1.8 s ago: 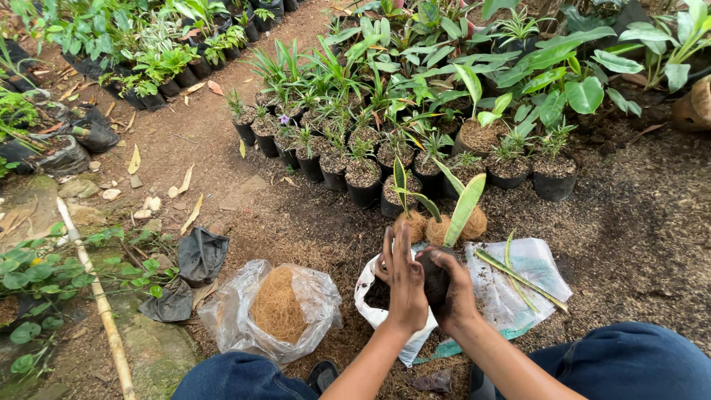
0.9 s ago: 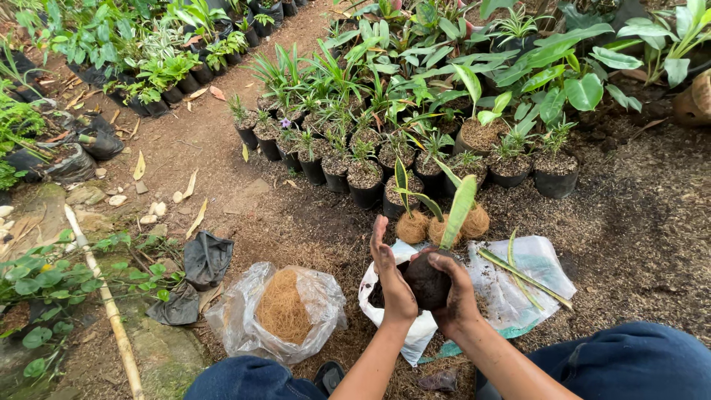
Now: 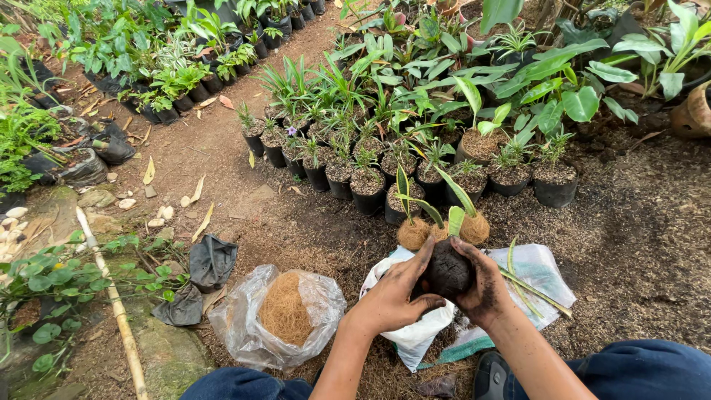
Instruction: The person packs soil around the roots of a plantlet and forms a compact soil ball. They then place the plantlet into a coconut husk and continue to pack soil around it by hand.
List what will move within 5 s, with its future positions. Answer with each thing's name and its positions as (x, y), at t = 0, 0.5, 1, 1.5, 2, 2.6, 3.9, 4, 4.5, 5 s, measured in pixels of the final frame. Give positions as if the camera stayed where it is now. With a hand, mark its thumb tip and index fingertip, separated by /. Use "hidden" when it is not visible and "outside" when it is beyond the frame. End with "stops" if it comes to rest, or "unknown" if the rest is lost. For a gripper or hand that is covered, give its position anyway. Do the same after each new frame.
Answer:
snake plant leaf in dark soil ball: (448, 268) (443, 270) (442, 269) (435, 269) (420, 271) (421, 277) stops
left hand: (445, 305)/(430, 235) (436, 301)/(433, 243) (430, 294)/(434, 244) (441, 303)/(433, 241) (436, 313)/(424, 240) (438, 322)/(424, 248) (438, 299)/(425, 247) (438, 299)/(424, 251) (439, 296)/(417, 249) (441, 296)/(420, 254)
right hand: (463, 242)/(448, 241) (453, 244)/(440, 242) (447, 242)/(437, 241) (449, 243)/(432, 241) (423, 266)/(415, 257) (416, 276)/(412, 263) (440, 246)/(427, 251) (442, 248)/(429, 252) (438, 248)/(431, 250) (434, 249)/(425, 250)

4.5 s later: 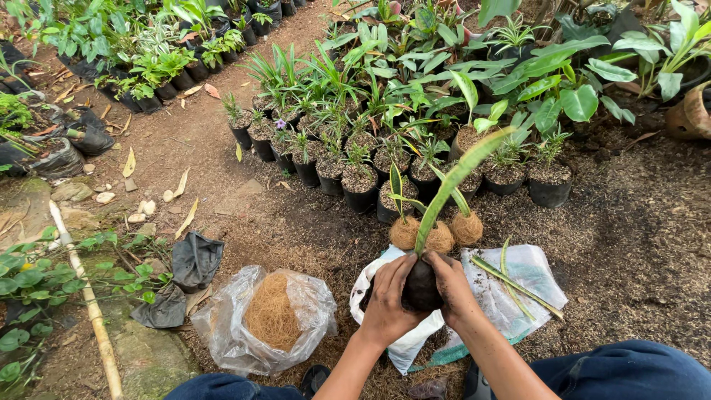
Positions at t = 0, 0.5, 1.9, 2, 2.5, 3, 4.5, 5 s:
snake plant leaf in dark soil ball: (420, 282) (420, 283) (409, 283) (409, 283) (409, 279) (411, 279) (398, 287) (399, 289)
left hand: (434, 304)/(412, 256) (436, 304)/(414, 261) (388, 258)/(407, 253) (385, 258)/(407, 253) (385, 258)/(407, 250) (401, 261)/(407, 250) (394, 259)/(402, 261) (398, 270)/(406, 270)
right hand: (432, 253)/(425, 254) (428, 254)/(419, 254) (410, 259)/(416, 261) (411, 258)/(417, 263) (413, 257)/(416, 258) (413, 254)/(418, 258) (408, 258)/(406, 249) (411, 262)/(405, 250)

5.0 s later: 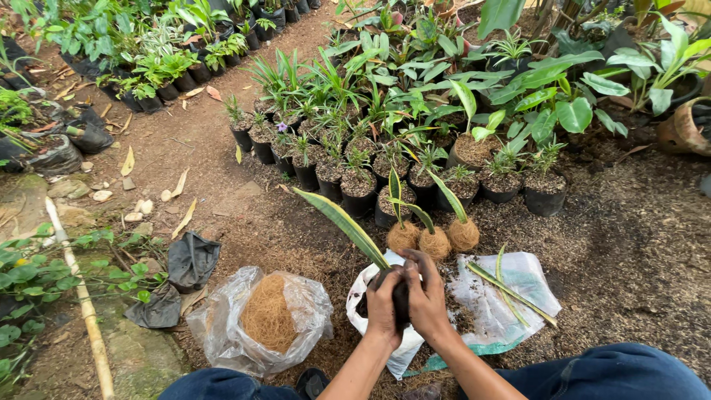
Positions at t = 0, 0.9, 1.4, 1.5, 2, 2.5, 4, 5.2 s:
snake plant leaf in dark soil ball: (398, 291) (407, 287) (396, 279) (395, 278) (412, 288) (409, 284) (412, 284) (411, 291)
left hand: (398, 272)/(405, 273) (411, 274)/(413, 274) (403, 269)/(413, 280) (405, 271)/(411, 282) (405, 274)/(404, 251) (391, 270)/(400, 252) (392, 263)/(403, 241) (399, 271)/(421, 262)
right hand: (410, 265)/(405, 254) (427, 255)/(419, 238) (407, 263)/(411, 238) (410, 264)/(413, 237) (422, 255)/(405, 271) (419, 267)/(404, 276) (424, 261)/(412, 245) (414, 261)/(417, 239)

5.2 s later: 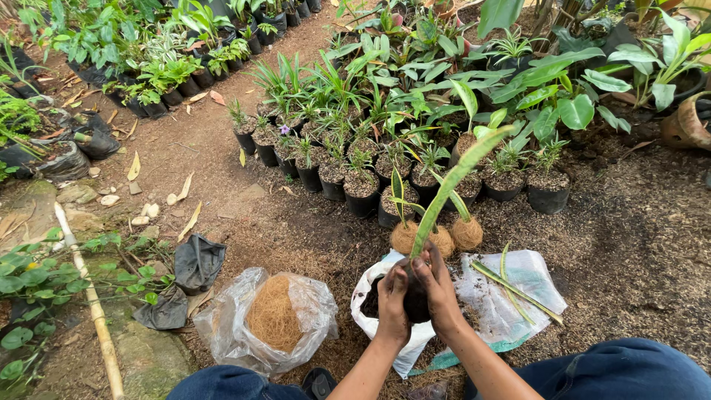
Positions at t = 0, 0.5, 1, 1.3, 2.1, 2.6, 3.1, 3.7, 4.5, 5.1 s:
snake plant leaf in dark soil ball: (414, 291) (411, 293) (408, 287) (409, 289) (408, 293) (411, 293) (405, 289) stops
left hand: (402, 270)/(424, 261) (406, 273)/(409, 263) (395, 262)/(409, 260) (397, 265)/(408, 262) (395, 269)/(400, 266) (389, 266)/(401, 269) (373, 260)/(397, 262) (374, 261)/(399, 266) (399, 269)/(406, 268) (390, 273)/(400, 269)
right hand: (417, 261)/(420, 239) (422, 254)/(411, 247) (420, 258)/(409, 255) (419, 255)/(402, 253) (415, 266)/(405, 262) (419, 266)/(407, 260) (413, 262)/(403, 256) (405, 272)/(398, 260) (411, 268)/(401, 259) (411, 266)/(398, 263)

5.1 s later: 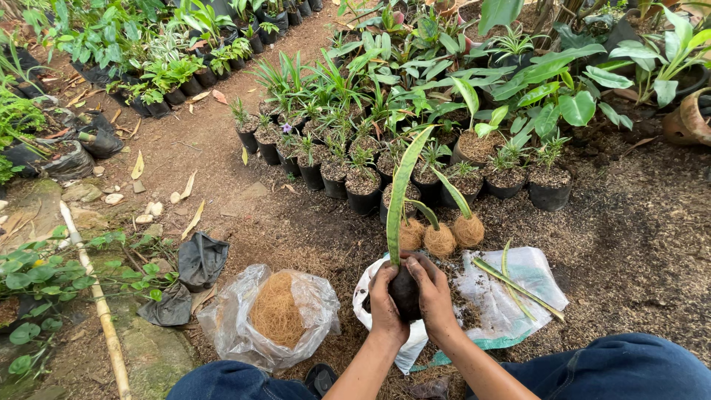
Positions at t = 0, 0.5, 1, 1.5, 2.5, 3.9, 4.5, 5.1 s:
left hand: (391, 269)/(400, 265) (389, 267)/(400, 266) (405, 271)/(408, 266) (413, 272)/(413, 261) (395, 264)/(411, 262) (368, 254)/(395, 252) (378, 262)/(393, 246) (377, 263)/(394, 251)
right hand: (411, 262)/(398, 259) (414, 261)/(399, 258) (418, 260)/(407, 249) (436, 257)/(420, 238) (432, 256)/(415, 239) (431, 252)/(419, 243) (411, 260)/(401, 259) (404, 263)/(408, 259)

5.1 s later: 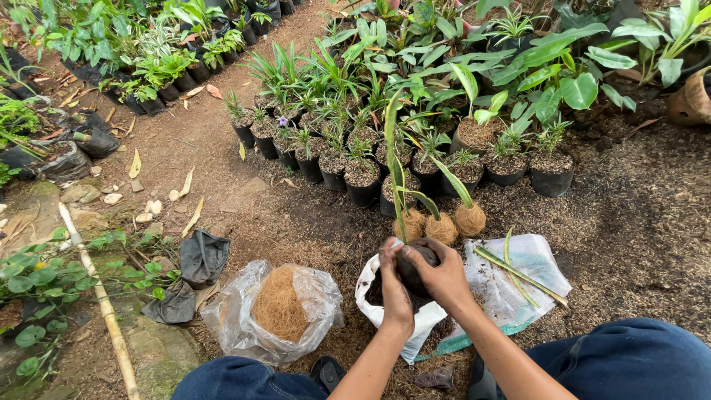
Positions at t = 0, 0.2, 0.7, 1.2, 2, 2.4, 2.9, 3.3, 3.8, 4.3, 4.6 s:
snake plant leaf in dark soil ball: (413, 270) (414, 271) (402, 273) (394, 273) (404, 270) (406, 265) (413, 273) (416, 270) (414, 252) (418, 269) (416, 271)
left hand: (380, 253)/(396, 241) (385, 252)/(400, 238) (409, 258)/(407, 254) (400, 258)/(402, 252) (380, 248)/(383, 230) (417, 251)/(418, 243) (379, 241)/(383, 227) (377, 241)/(380, 228) (412, 249)/(397, 219) (391, 241)/(393, 226) (393, 238)/(402, 226)
right hand: (407, 252)/(411, 249) (405, 254)/(409, 249) (418, 253)/(421, 225) (405, 252)/(411, 222) (391, 262)/(392, 260) (444, 230)/(438, 206) (421, 242)/(403, 238) (400, 267)/(400, 259) (433, 231)/(410, 230) (416, 247)/(417, 248) (416, 247)/(412, 251)

